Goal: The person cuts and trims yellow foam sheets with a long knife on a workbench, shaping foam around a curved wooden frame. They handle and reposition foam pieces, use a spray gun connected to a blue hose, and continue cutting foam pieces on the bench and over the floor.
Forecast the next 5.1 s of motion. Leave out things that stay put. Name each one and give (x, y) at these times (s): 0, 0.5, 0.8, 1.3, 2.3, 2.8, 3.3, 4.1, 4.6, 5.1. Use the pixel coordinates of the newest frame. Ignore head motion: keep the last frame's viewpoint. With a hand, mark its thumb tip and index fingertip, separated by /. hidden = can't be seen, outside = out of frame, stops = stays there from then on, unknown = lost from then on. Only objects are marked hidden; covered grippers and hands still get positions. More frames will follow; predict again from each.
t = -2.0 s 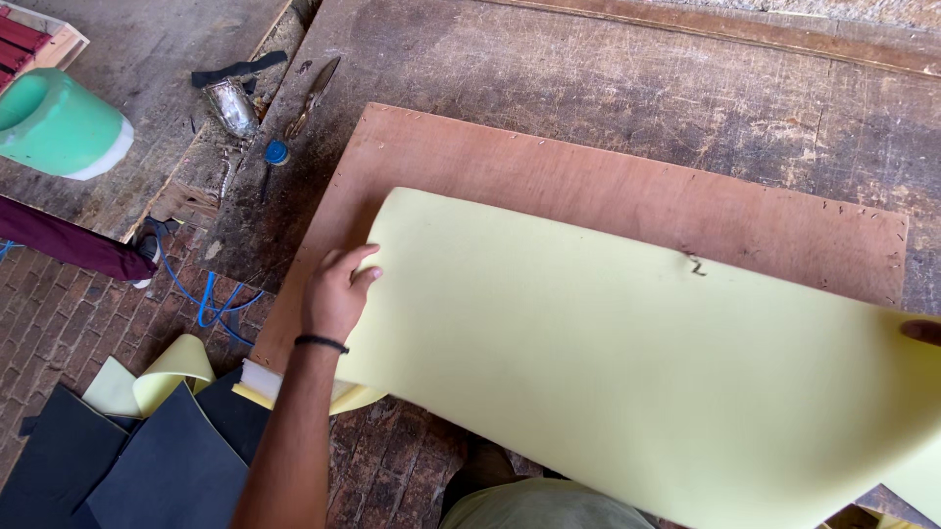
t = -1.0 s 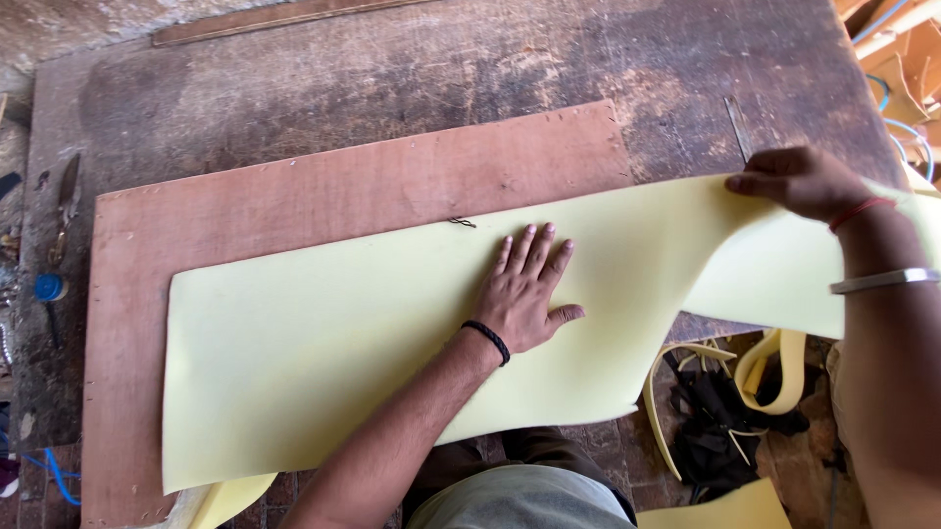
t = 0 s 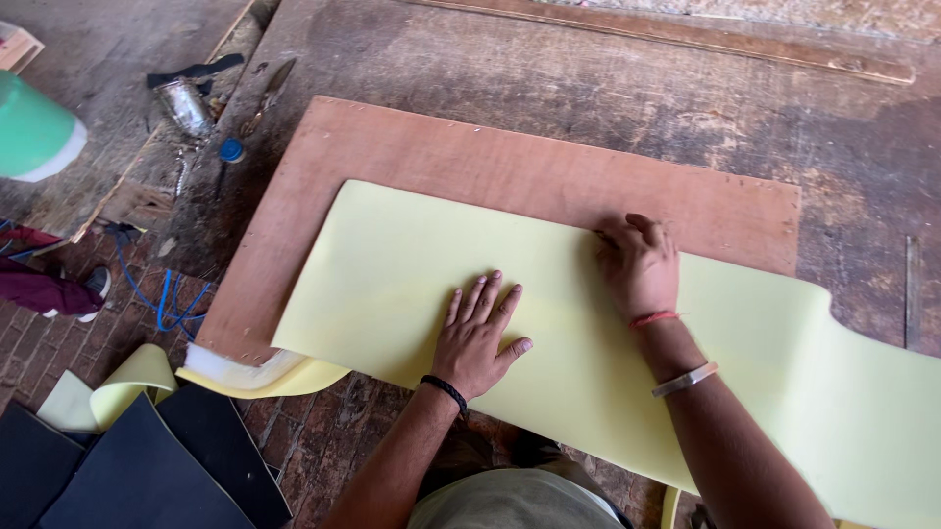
large yellow foam sheet: (544, 323) (512, 344) stops
bunch of small nails: (601, 234) (502, 299) (413, 329) (403, 369) stops
long flat knife blade: (912, 294) (912, 294) (912, 294) (912, 294) (912, 294) (923, 323) (898, 303) (839, 356) (810, 360) (786, 332)
left hand: (528, 341)/(515, 286) (441, 308)/(419, 259) (366, 295)/(335, 251) (341, 308)/(314, 264) (617, 378)/(606, 303) (781, 403)/(782, 329) (795, 393)/(793, 320) (760, 375)/(758, 315) (749, 374)/(757, 323) (747, 366)/(756, 316)
right hand: (608, 250)/(618, 231) (508, 278)/(508, 300) (410, 318)/(416, 302) (302, 241)/(318, 192) (663, 308)/(723, 274) (891, 356)/(916, 355) (901, 350)/(910, 343) (857, 374)/(852, 350) (780, 439)/(797, 413) (766, 403)/(783, 373)

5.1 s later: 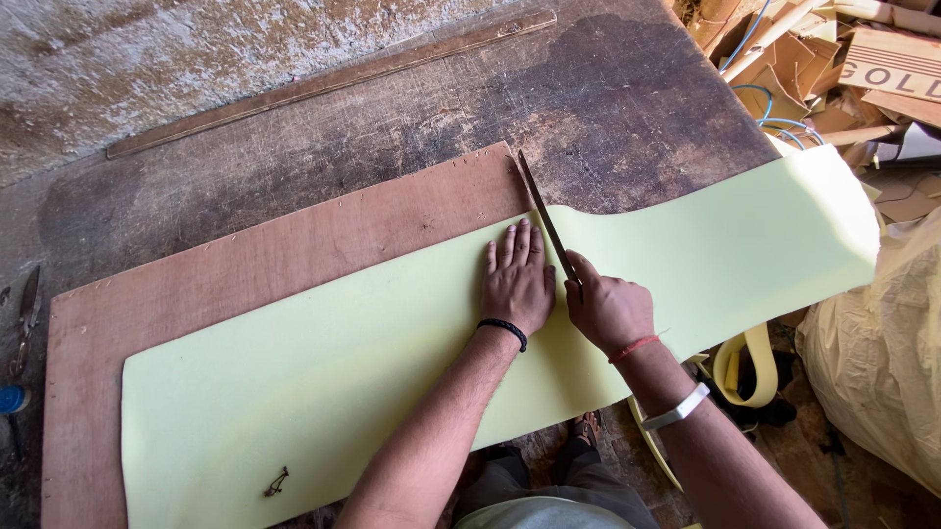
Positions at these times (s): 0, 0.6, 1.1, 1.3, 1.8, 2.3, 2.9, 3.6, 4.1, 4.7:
large yellow foam sheet: (382, 367) (382, 367) (382, 367) (382, 367) (368, 361) (371, 351) (374, 344) (371, 342) (337, 341) (288, 329)
long flat knife blade: (548, 223) (559, 227) (610, 357) (627, 368) (732, 261) (792, 208) (656, 199) (475, 186) (275, 283) (8, 491)
wide yellow foam offcut: hidden hidden hidden hidden (737, 250) (730, 228) (691, 146) (436, 109) (401, 97) (401, 97)
left hand: (549, 266)/(532, 225) (548, 266)/(531, 227) (547, 273)/(531, 231) (545, 273)/(530, 230) (553, 281)/(529, 240) (549, 273)/(525, 234) (537, 275)/(513, 239) (397, 409)/(404, 396) (246, 451)/(266, 446) (179, 470)/(196, 461)
right hand: (571, 284)/(568, 254) (579, 298)/(574, 265) (645, 452)/(644, 408) (668, 461)/(674, 431) (662, 318)/(650, 320) (733, 243)/(727, 244) (758, 164)/(750, 167) (490, 205)/(482, 206) (400, 273)/(402, 283) (142, 336)/(132, 336)

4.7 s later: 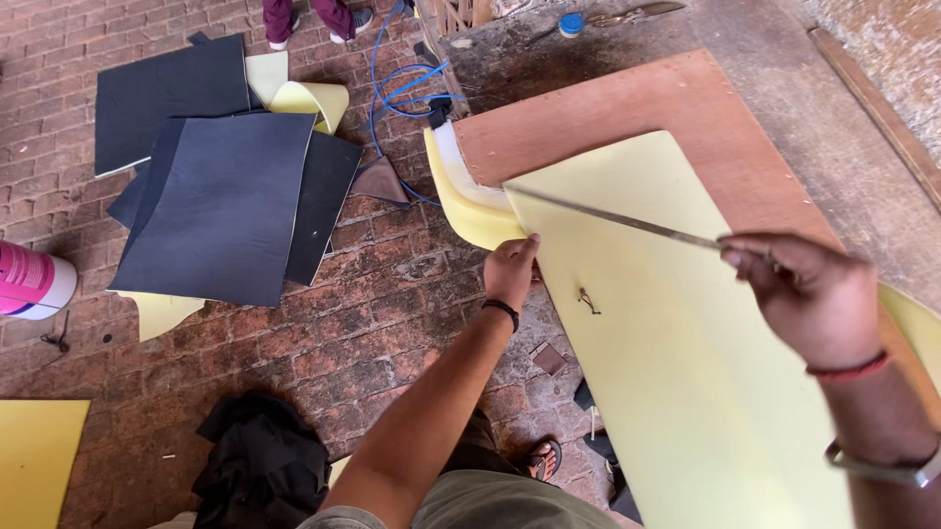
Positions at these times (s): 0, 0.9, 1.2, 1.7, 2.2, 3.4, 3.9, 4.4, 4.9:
large yellow foam sheet: (684, 331) (682, 335) (680, 340) (698, 348) (708, 376) (687, 391) (672, 357) (691, 331) (704, 335)
long flat knife blade: (625, 220) (588, 189) (601, 197) (644, 202) (649, 247) (729, 341) (725, 415) (780, 485) outside
long yellow foam strip: hidden hidden hidden hidden hidden hidden hidden (658, 474) outside
left hand: (534, 240)/(536, 246) (537, 249)/(540, 259) (534, 252)/(540, 263) (528, 261)/(532, 270) (522, 268)/(519, 281) (609, 393)/(583, 376) (600, 398)/(570, 373) (593, 406)/(564, 385) outside
right hand: (733, 256)/(733, 247) (646, 143)/(609, 147) (653, 158)/(619, 162) (712, 170)/(688, 166) (707, 219)/(695, 219) (824, 364)/(818, 354) (785, 438)/(793, 430) outside outside

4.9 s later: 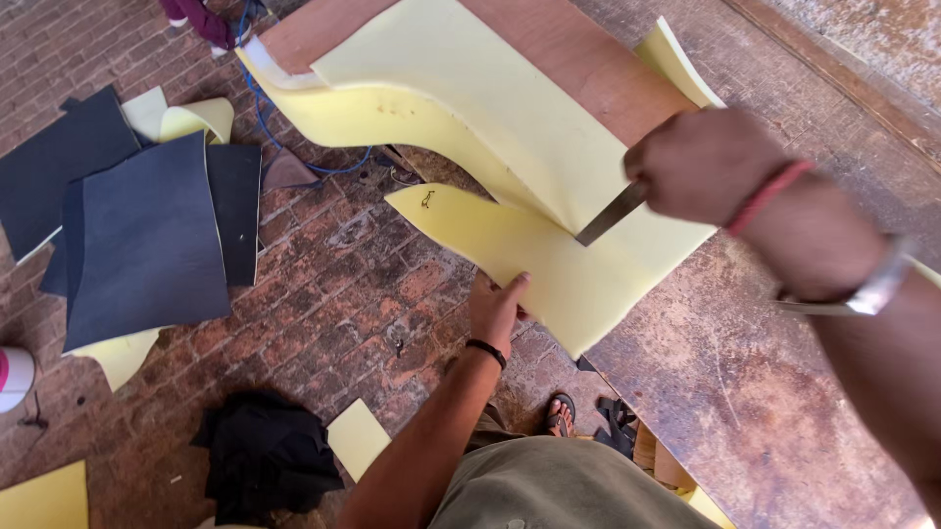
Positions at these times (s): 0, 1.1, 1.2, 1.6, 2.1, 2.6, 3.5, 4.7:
large yellow foam sheet: (515, 125) (515, 103) stops
long flat knife blade: (615, 212) (583, 187) (566, 147) (542, 138) (530, 148) stops
long yellow foam strip: (507, 257) (451, 258) (435, 273) (313, 272) (284, 187) (260, 121) (271, 101) (302, 109)
left hand: (524, 272)/(508, 264) (415, 273)/(387, 269) (380, 262)/(374, 257) (279, 241)/(291, 233) (238, 180)/(242, 181) (221, 96)/(229, 99) (247, 82)/(257, 78) (334, 122)/(333, 77)
right hand: (647, 193)/(646, 192) (666, 182)/(658, 157) (640, 161)/(638, 139) (556, 174)/(563, 156) (368, 176)/(372, 152) (328, 114)/(334, 98) (290, 85)/(312, 80) (335, 99)/(362, 80)

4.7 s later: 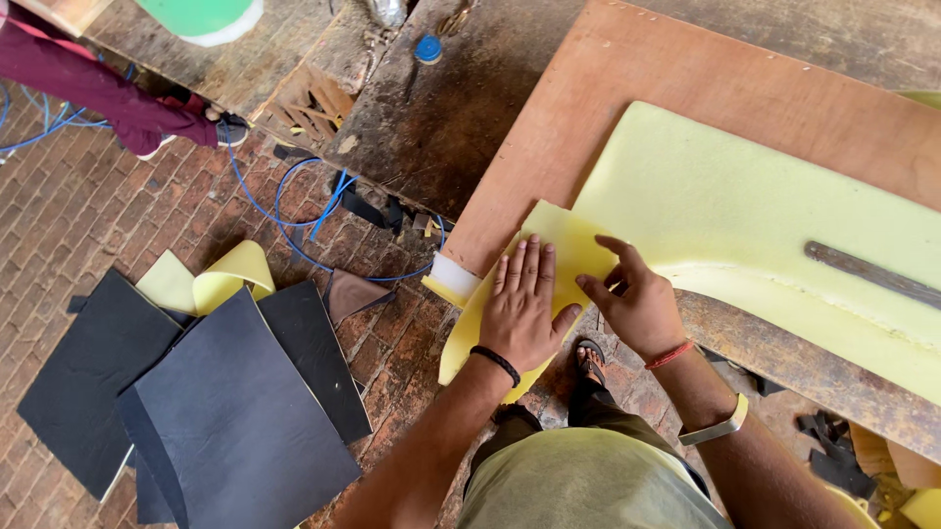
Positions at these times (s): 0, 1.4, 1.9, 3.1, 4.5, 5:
long flat knife blade: (879, 276) (735, 188) (581, 275) (541, 334) (653, 318) (606, 316)
long yellow foam strip: (529, 301) (536, 285) (519, 341) (532, 364) (521, 367) (552, 344)
left hand: (576, 303)/(544, 244) (561, 286)/(541, 233) (555, 338)/(560, 336) (551, 299)/(581, 262) (518, 337)/(537, 304) (548, 346)/(555, 296)
right hand: (589, 282)/(606, 243) (751, 218)/(759, 199) (573, 273)/(587, 262) (507, 379)/(537, 344) (604, 353)/(611, 335) (652, 354)/(653, 344)

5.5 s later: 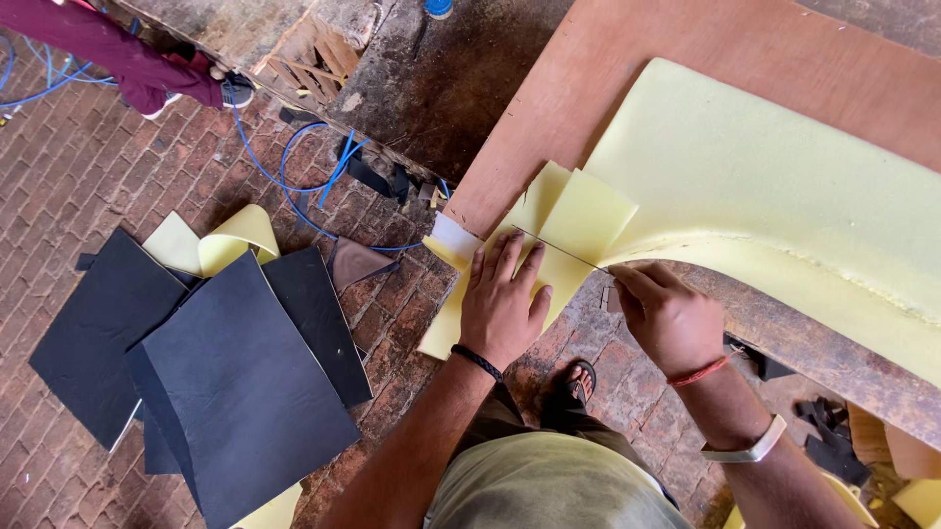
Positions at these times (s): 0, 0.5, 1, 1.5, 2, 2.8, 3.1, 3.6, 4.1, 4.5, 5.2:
long flat knife blade: (573, 257) (576, 252) (651, 294) (616, 170) (788, 230) (598, 222) (612, 217) (623, 217) (684, 216) (690, 185) (535, 199)
long yellow foam strip: (522, 272) (525, 278) (517, 271) (515, 267) (509, 291) (508, 314) (512, 320) (511, 318) (497, 292) (486, 266) (462, 286)
small yellow foam square: hidden hidden (593, 217) (590, 218) (719, 233) (696, 240) (696, 240) (696, 240) (708, 246) (727, 218) (697, 210)
left hand: (546, 288)/(537, 242) (555, 289)/(537, 240) (555, 292)/(537, 239) (570, 302)/(563, 250) (559, 260)/(560, 241) (559, 255)/(557, 253) (552, 257)/(554, 255) (548, 238)/(545, 230) (600, 305)/(594, 238) (596, 282)/(554, 214) (561, 289)/(528, 228)
right hand: (617, 283)/(614, 272) (624, 283)/(620, 269) (689, 305)/(683, 301) (613, 222)/(637, 216) (748, 252)/(771, 244) (583, 273)/(598, 274) (588, 275)/(604, 274) (592, 271)/(623, 266) (651, 263)/(686, 239) (676, 233)/(705, 220) (542, 233)/(533, 205)

